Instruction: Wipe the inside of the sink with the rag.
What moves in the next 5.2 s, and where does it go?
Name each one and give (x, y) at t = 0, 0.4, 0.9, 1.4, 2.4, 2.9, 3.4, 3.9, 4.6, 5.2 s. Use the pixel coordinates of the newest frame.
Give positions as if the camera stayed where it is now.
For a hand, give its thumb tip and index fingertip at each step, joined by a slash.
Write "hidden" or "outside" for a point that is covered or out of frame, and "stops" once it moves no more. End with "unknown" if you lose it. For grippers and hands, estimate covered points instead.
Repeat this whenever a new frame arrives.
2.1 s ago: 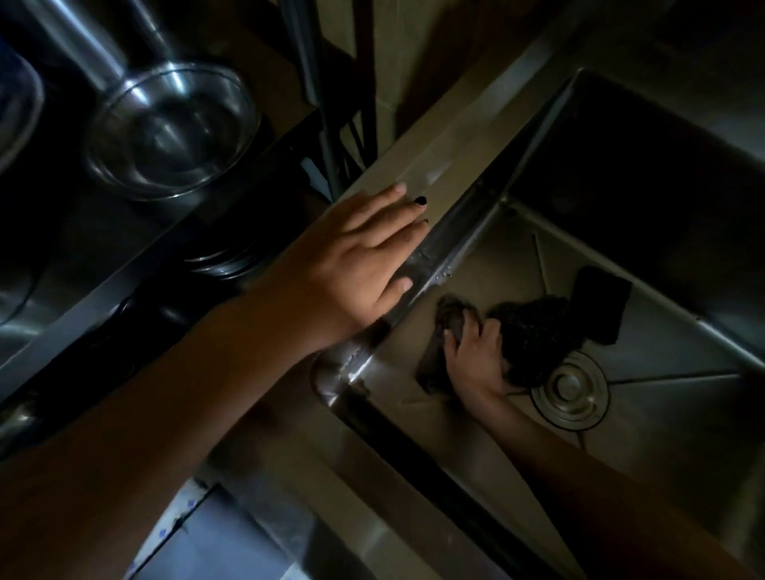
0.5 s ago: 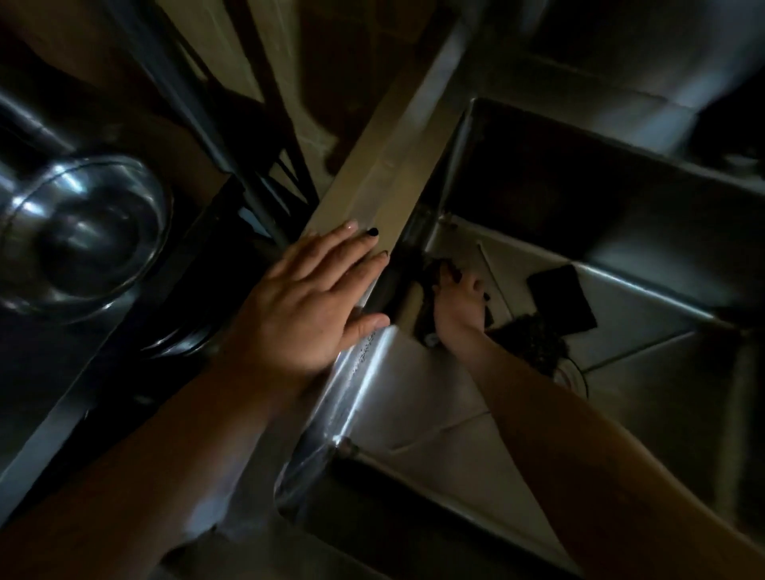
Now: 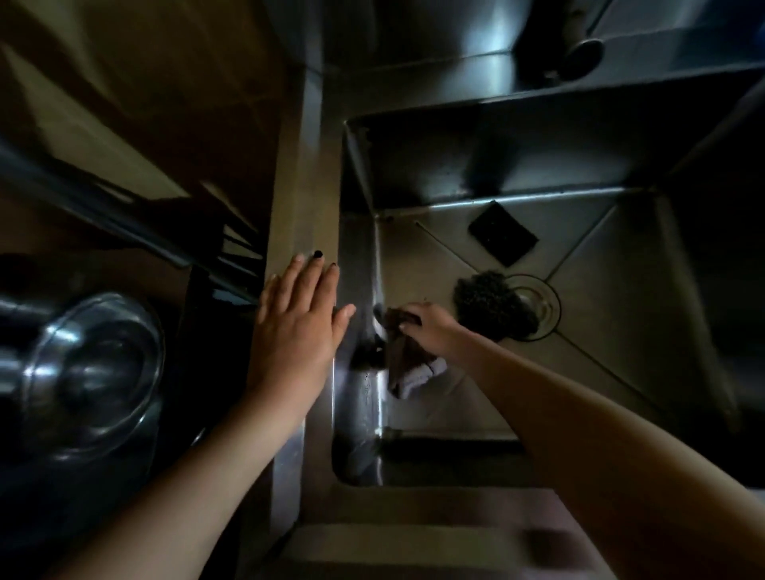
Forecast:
gray rag: (406, 353) (383, 315) (340, 248) (357, 238) (354, 240) (351, 187) (353, 256) (363, 258) (358, 223) (362, 307)
left hand: (344, 307)/(325, 268) (329, 241)/(326, 227) (324, 211)/(332, 177) (333, 209)/(336, 177) (334, 209)/(332, 179) (336, 209)/(332, 181) (345, 207)/(335, 177) stops
right hand: (401, 323)/(395, 315) (396, 288)/(392, 272) (353, 221)/(355, 201) (364, 214)/(367, 206) (359, 204)/(355, 199) (355, 162)/(353, 162) (355, 221)/(352, 220) (368, 225)/(370, 227) (363, 195)/(366, 199) (369, 269)/(367, 272)

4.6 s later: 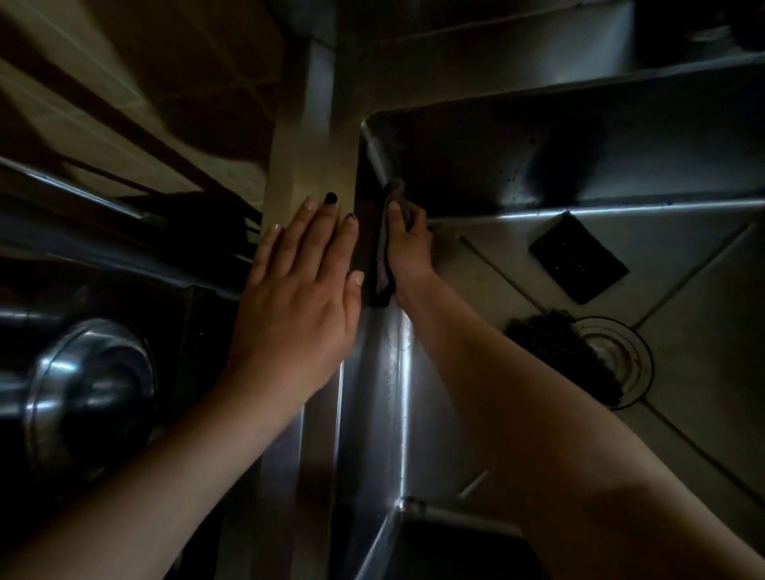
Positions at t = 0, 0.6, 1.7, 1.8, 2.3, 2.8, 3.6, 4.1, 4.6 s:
gray rag: (384, 243) (386, 350) (357, 387) (355, 381) (379, 382) (362, 348) (364, 337) (387, 370) (355, 402)
left hand: (352, 266)/(340, 213) (353, 263)/(344, 210) (335, 332)/(335, 272) (336, 333)/(335, 273) (338, 332)/(336, 274) (337, 332)/(333, 274) (339, 330)/(333, 275) stops
right hand: (390, 209)/(396, 209) (395, 304)/(393, 305) (358, 335)/(354, 324) (355, 330)/(352, 318) (386, 333)/(392, 321) (370, 299)/(366, 289) (374, 290)/(371, 281) (400, 326)/(406, 326) (368, 345)/(367, 335)

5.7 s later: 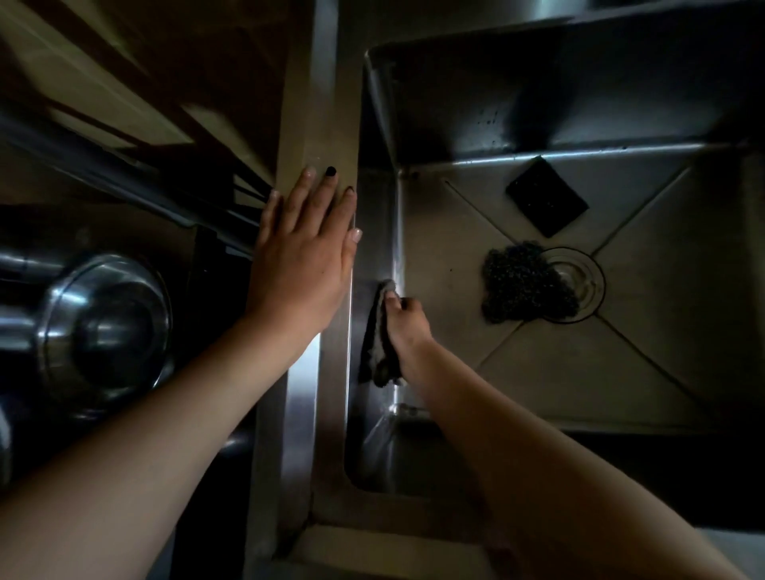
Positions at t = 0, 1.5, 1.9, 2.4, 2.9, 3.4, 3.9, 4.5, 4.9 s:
gray rag: (379, 337) (368, 361) (360, 386) (376, 345) (381, 386) (365, 354) (382, 373) (366, 376) (380, 383)
left hand: (350, 223)/(343, 188) (332, 326)/(338, 283) stops
right hand: (392, 290)/(393, 302) (380, 317)/(387, 325) (366, 321)/(370, 323) (386, 304)/(394, 308) (391, 340)/(401, 360) (374, 304)/(383, 306) (388, 329)/(397, 342) (379, 358)/(388, 355) (387, 361)/(398, 367)

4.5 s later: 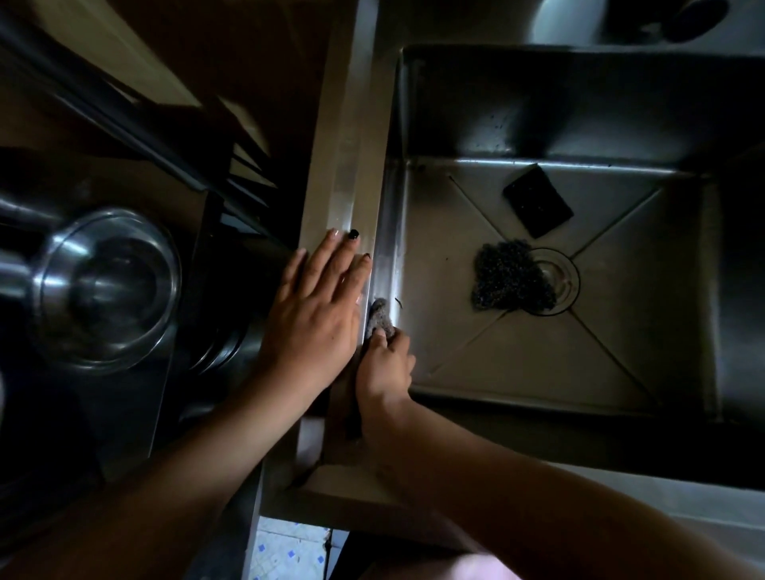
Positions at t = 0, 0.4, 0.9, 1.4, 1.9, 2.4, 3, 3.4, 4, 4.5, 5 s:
gray rag: (369, 344) (376, 355) (379, 375) (374, 350) (383, 344) (379, 373) (390, 306) (385, 323) (375, 325) (379, 309) (372, 324)
right hand: (384, 329)/(389, 329) (384, 335)/(392, 343) (376, 347)/(380, 355) (388, 335)/(394, 337) (389, 326)/(396, 333) (376, 337)/(362, 351) (403, 293)/(405, 284) (394, 304)/(396, 303) (383, 297)/(378, 285) (388, 285)/(390, 284) (384, 294)/(380, 286)

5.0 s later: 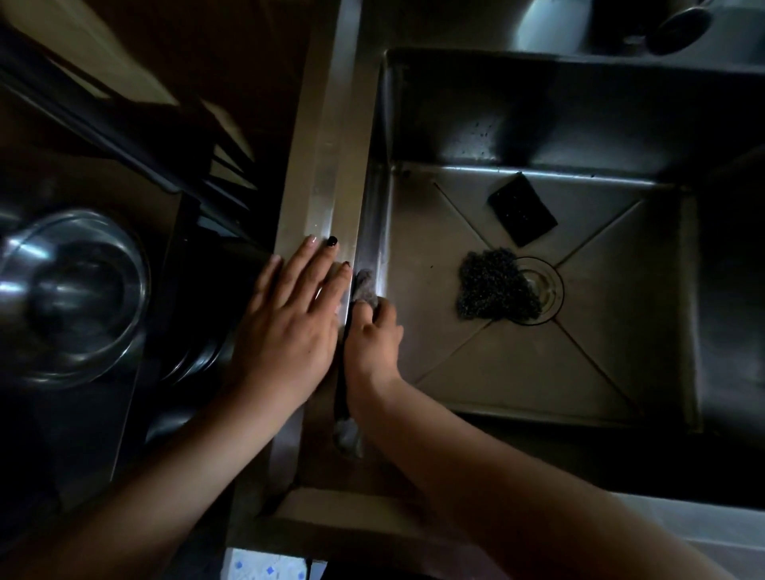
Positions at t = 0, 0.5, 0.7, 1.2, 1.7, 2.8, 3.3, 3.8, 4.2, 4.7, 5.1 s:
gray rag: (353, 335) (355, 338) (352, 335) (353, 340) (409, 311) (426, 97) (422, 72) (417, 94) (411, 115) (409, 151) (410, 150)
left hand: (330, 302)/(338, 263) (329, 303)/(338, 263) (329, 299)/(338, 260) (330, 300)/(339, 264) (342, 288)/(345, 261) (391, 26)/(402, 7) (397, 42)/(415, 7) (405, 61)/(419, 12) (406, 65)/(418, 10) (407, 70)/(420, 11) (409, 63)/(418, 11)
right hand: (365, 304)/(361, 295) (365, 309)/(365, 307) (360, 306)/(357, 295) (366, 309)/(361, 309) (423, 270)/(406, 282) (458, 58)/(465, 82) (411, 46)/(439, 71) (409, 64)/(434, 88) (408, 92)/(429, 110) (407, 141)/(420, 152) (428, 134)/(425, 147)

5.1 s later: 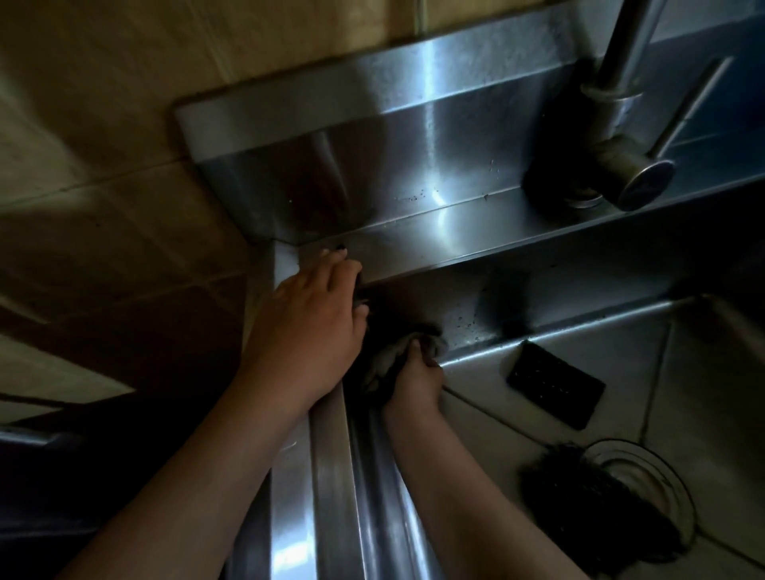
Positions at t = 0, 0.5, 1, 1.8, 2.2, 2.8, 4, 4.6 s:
gray rag: (397, 361) (447, 286) (445, 324) (504, 259) (489, 308) (482, 345) (580, 303) (559, 266)
left hand: (365, 297)/(358, 250) (409, 248)/(420, 220) (441, 268)/(444, 239) (441, 268)/(444, 233) (444, 276)/(449, 230) (452, 292)/(442, 233) (553, 263)/(542, 217) (543, 263)/(554, 209)
right hand: (410, 340)/(411, 350) (473, 271)/(480, 287) (471, 314)/(482, 328) (537, 241)/(547, 256) (519, 294)/(528, 307) (528, 328)/(520, 343) (621, 274)/(619, 287) (581, 252)/(588, 266)

